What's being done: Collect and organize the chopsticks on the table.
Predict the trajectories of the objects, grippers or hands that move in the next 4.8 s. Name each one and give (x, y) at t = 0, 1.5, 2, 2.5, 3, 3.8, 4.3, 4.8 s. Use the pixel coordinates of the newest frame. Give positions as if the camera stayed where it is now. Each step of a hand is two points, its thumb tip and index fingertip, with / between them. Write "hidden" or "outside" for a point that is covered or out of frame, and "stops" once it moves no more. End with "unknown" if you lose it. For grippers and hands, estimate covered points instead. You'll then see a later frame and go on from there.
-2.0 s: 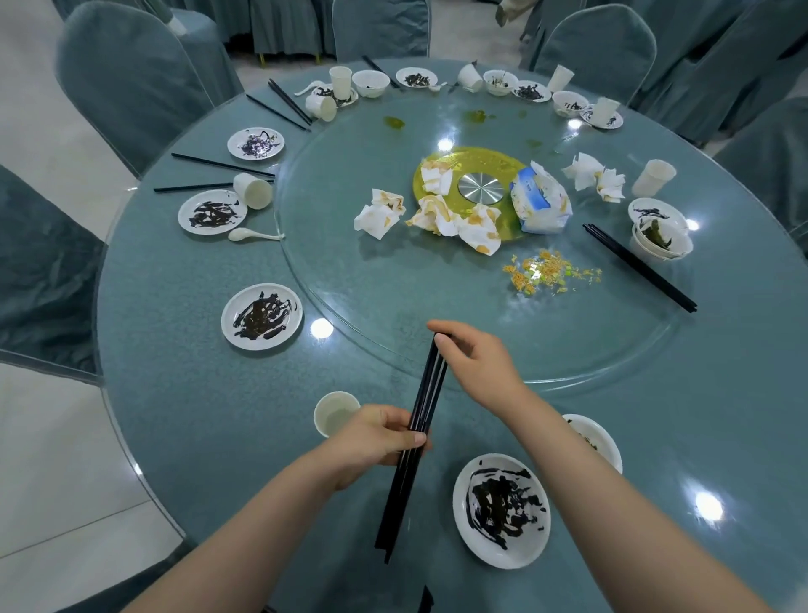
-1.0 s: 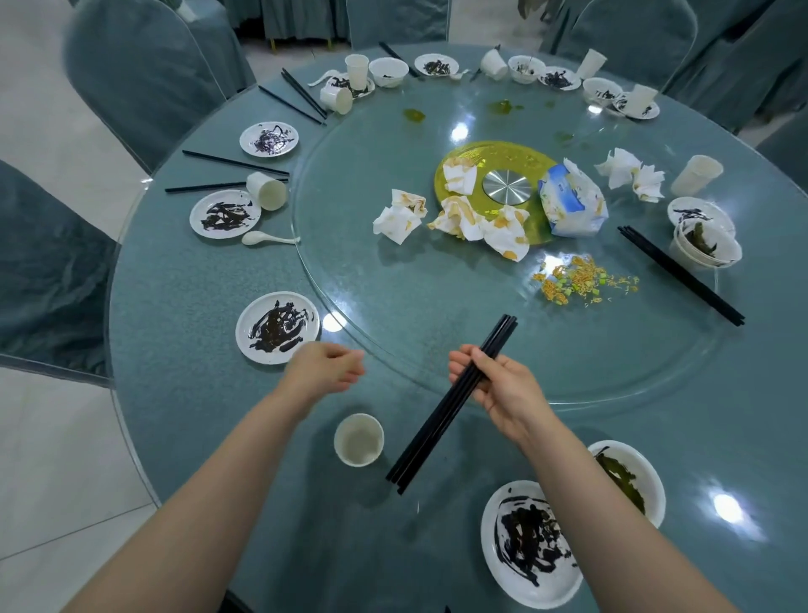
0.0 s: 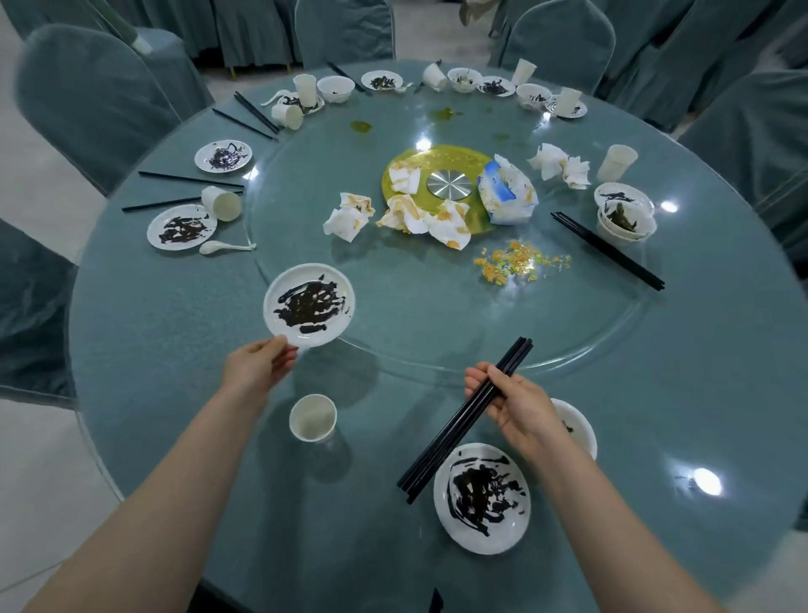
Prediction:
bundle of black chopsticks: (466, 420) (561, 479) (535, 463) (497, 435) (467, 418) (460, 363) (436, 309) (431, 304)
white sauce-stained plate: (309, 305) (483, 499) stops
left hand: (285, 338)/(287, 342) (434, 401)/(419, 352) (414, 380)/(391, 346) (496, 455)/(490, 465) (481, 435)/(478, 438) (469, 364)/(472, 372) (437, 320)/(432, 327) (423, 320)/(414, 320)
right hand: (489, 369)/(476, 370) (597, 431)/(580, 427) (565, 412)/(550, 410) (504, 375)/(494, 376) (486, 374)/(487, 380) (464, 413)/(456, 434) (527, 384)/(520, 380) (486, 390)/(488, 361)

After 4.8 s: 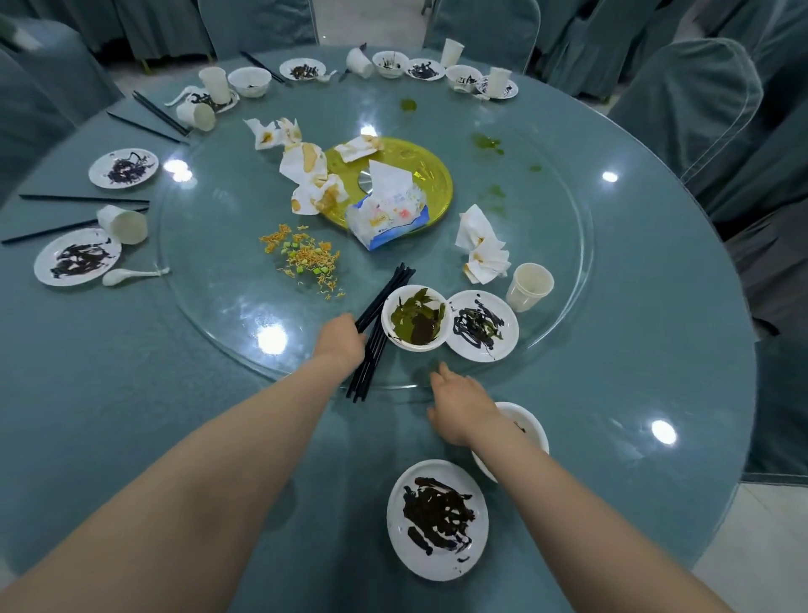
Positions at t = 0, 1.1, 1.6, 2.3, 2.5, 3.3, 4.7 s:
bundle of black chopsticks: (371, 313) (359, 330) (368, 323) (360, 331) stops
white bowl with green leftovers: (514, 440) (514, 440) (508, 447) (501, 430) (476, 379) (407, 319) (407, 316)
white ceramic spoon: (506, 470) (506, 470) (506, 470) (499, 454) (472, 404) (400, 334) (395, 327)
left hand: (363, 333)/(353, 335) (351, 337)/(346, 324) (373, 372)/(369, 351) (373, 458)/(377, 428) (359, 474)/(359, 432) (363, 498)/(357, 429) (362, 500)/(357, 430)
right hand: (432, 403)/(433, 369) (422, 401)/(424, 376) (529, 407)/(528, 386) (542, 454)/(524, 448) (516, 404)/(501, 398) (438, 331)/(444, 328) (414, 340)/(417, 339)

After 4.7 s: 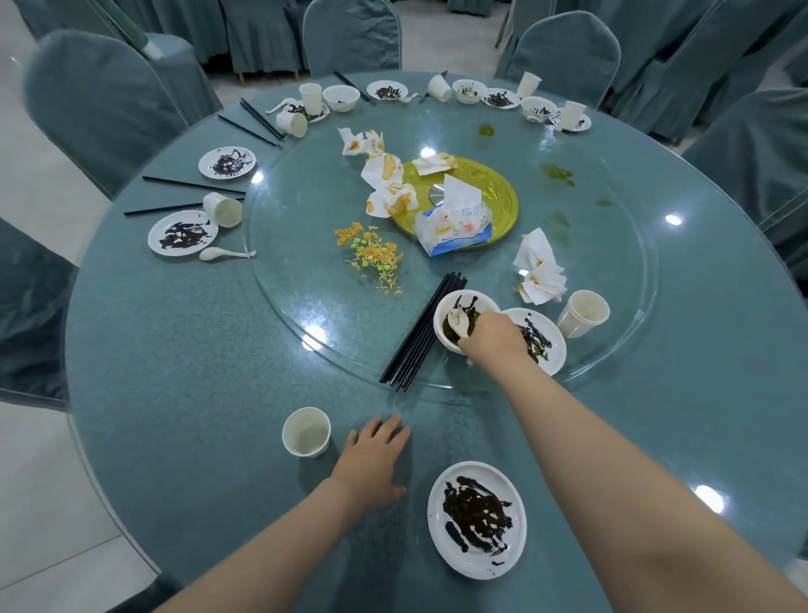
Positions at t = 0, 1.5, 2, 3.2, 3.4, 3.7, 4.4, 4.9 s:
white sauce-stained plate: (476, 518) (476, 518) (476, 518) (476, 518) (476, 518) (476, 518) (473, 545) (538, 453)
white ceramic spoon: (461, 326) (409, 332) (396, 312) (401, 322) stops
white paper cup: (307, 432) (307, 432) (307, 432) (307, 432) (307, 432) (307, 432) (334, 446) (369, 465)
left hand: (406, 486)/(407, 421) (405, 342)/(407, 347) (382, 311)/(378, 314) (386, 319)/(378, 329) (375, 323)/(374, 333) (354, 368)/(352, 371) (348, 463)/(335, 409) (381, 478)/(364, 425)
right hand: (473, 343)/(476, 343) (423, 365)/(431, 366) (444, 406)/(452, 369) (447, 406)/(453, 370) (459, 416)/(457, 392) (480, 448)/(474, 438) (506, 511)/(506, 514) (550, 453)/(547, 456)

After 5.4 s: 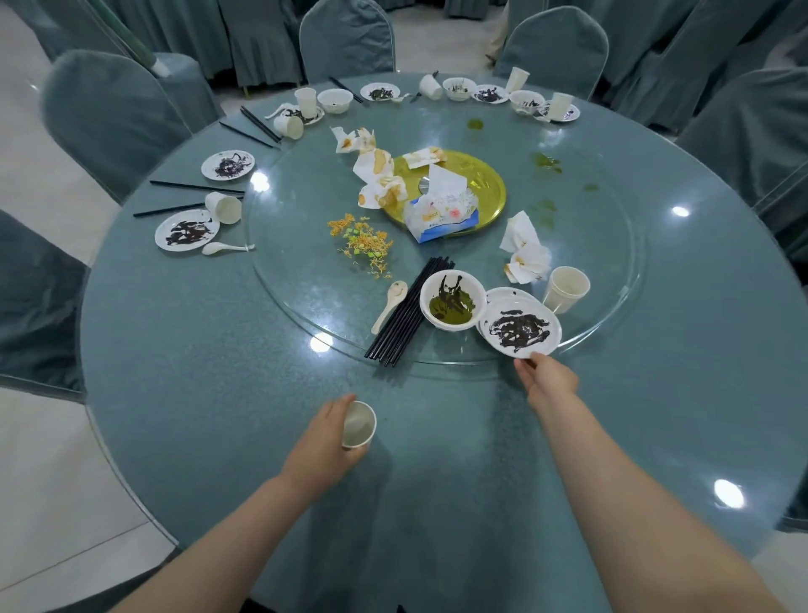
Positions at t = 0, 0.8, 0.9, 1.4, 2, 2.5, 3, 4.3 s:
white sauce-stained plate: (519, 326) (510, 314) (373, 306) stops
white paper cup: (355, 425) (354, 422) (354, 421) (350, 410) (377, 345) (406, 282) (439, 271) (448, 312)
left hand: (371, 442)/(355, 393) (369, 441)/(354, 392) (370, 441)/(355, 392) (369, 426)/(353, 377) (391, 366)/(378, 318) (414, 304)/(402, 260) (443, 292)/(436, 250) (373, 360)/(352, 325)
right hand: (529, 354)/(532, 353) (520, 342)/(521, 352) (522, 342)/(518, 353) (491, 365)/(478, 368) (481, 356)/(477, 373) (452, 358)/(452, 372) (461, 357)/(457, 370) (422, 355)/(415, 378)

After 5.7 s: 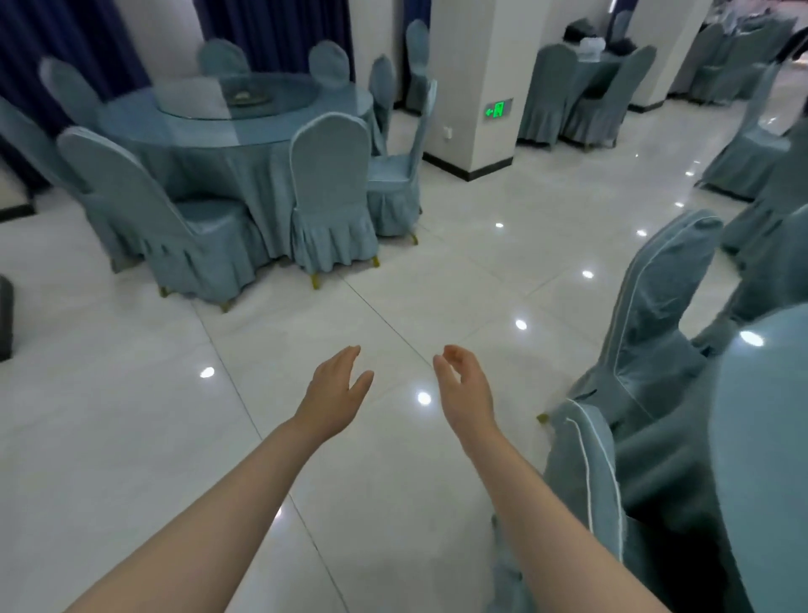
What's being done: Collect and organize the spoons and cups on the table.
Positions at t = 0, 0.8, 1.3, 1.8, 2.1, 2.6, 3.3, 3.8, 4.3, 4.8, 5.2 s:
left hand: (367, 370)/(356, 346) (386, 226)/(378, 211) (441, 188)/(442, 183) (497, 172)/(502, 177) (552, 152)/(556, 163) (637, 148)/(642, 160) (760, 159)/(776, 170) outside outside outside outside
right hand: (437, 356)/(443, 348) (416, 246)/(418, 224) (461, 207)/(467, 192) (514, 190)/(523, 181) (569, 179)/(579, 171) (647, 174)/(659, 170) (759, 184)/(783, 184) outside outside outside outside

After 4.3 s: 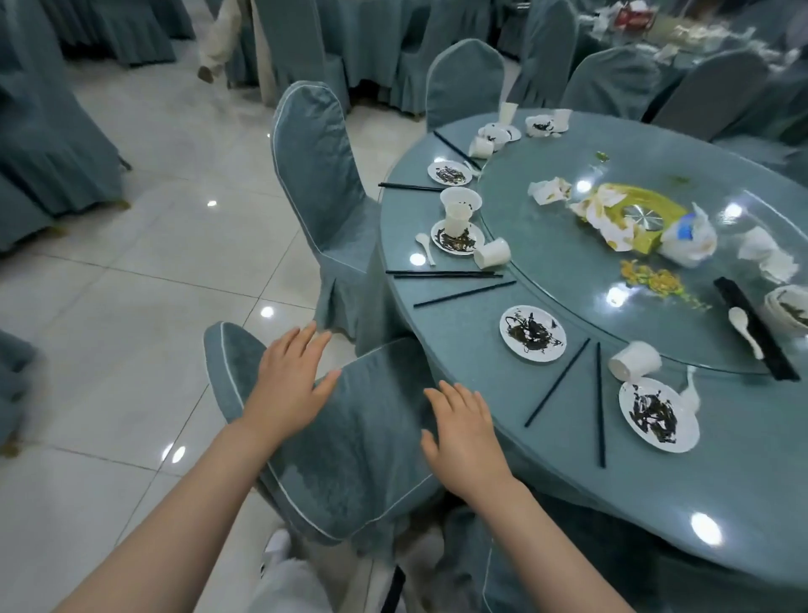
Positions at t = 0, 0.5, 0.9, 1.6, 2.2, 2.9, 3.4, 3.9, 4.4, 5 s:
white paper cup: (457, 219) (457, 219) (457, 219) (457, 219) (457, 219) (457, 219) (457, 219) (462, 218) (478, 209) (502, 200)
white paper cup: (492, 254) (492, 254) (492, 254) (492, 254) (492, 254) (492, 254) (492, 254) (493, 251) (509, 222) (513, 213)
left hand: (337, 365)/(324, 332) (303, 304)/(314, 280) (291, 299)/(306, 280) (220, 186)/(250, 181) (297, 169)/(324, 170) (399, 166)/(427, 180) (433, 197)/(461, 195) (451, 221)/(479, 212) (474, 215)/(503, 198) (499, 209)/(531, 192)
right hand: (425, 424)/(429, 382) (368, 357)/(390, 326) (335, 327)/(354, 298) (264, 224)/(291, 211) (332, 202)/(356, 197) (411, 223)/(435, 228) (440, 232)/(463, 240) (488, 232)/(510, 246) (497, 203)/(531, 214) (511, 194)/(526, 205)

